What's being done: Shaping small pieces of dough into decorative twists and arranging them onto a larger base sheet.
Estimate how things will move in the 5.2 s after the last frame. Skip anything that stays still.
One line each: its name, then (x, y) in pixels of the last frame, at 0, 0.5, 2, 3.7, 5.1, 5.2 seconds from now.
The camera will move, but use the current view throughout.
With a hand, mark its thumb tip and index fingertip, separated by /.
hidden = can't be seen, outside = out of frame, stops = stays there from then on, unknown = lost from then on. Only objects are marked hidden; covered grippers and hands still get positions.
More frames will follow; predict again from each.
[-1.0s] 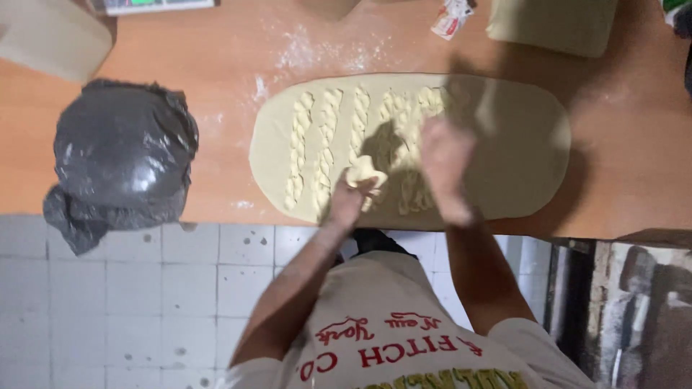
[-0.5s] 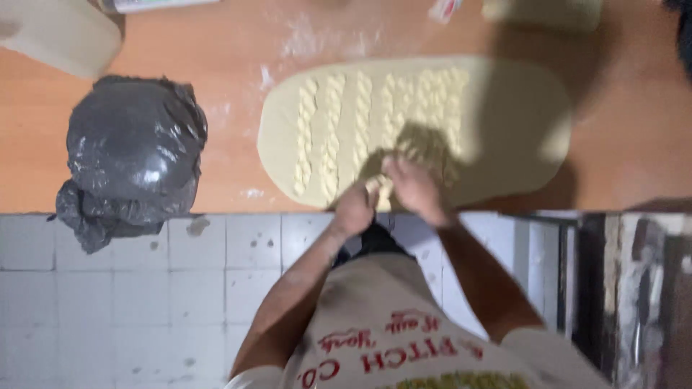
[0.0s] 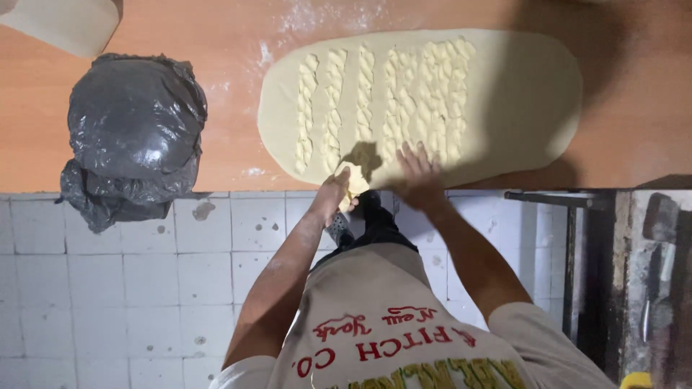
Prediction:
pale yellow lump of dough: (351, 184) (354, 170) (339, 185) (335, 114) (340, 153) (328, 172)
left hand: (348, 172)/(348, 182) (358, 184)/(349, 177) (342, 190)/(336, 176) (337, 123)/(337, 127) (345, 168)/(339, 163) (333, 178)/(330, 172)
right hand: (386, 178)/(397, 155) (455, 136)/(454, 144) (430, 97)/(446, 57) (409, 56)/(415, 56) (413, 84)/(420, 83) (405, 74)/(423, 55)

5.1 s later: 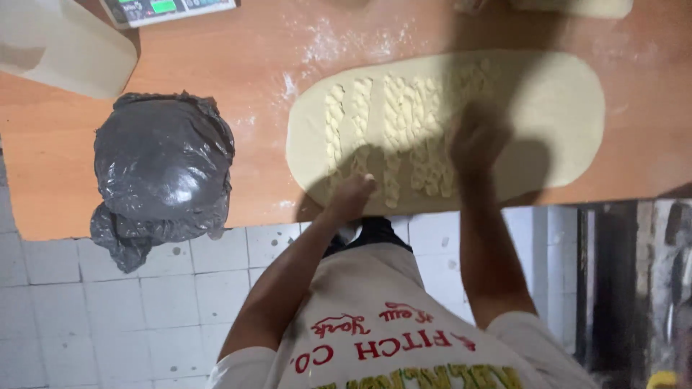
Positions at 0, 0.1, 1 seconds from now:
pale yellow lump of dough: (368, 179) (357, 198) (375, 207)
left hand: (374, 194)/(367, 189) (362, 203)/(358, 197) (382, 209)/(370, 215)
right hand: (448, 117)/(455, 115) (450, 118)/(464, 96) (427, 188)/(434, 168)

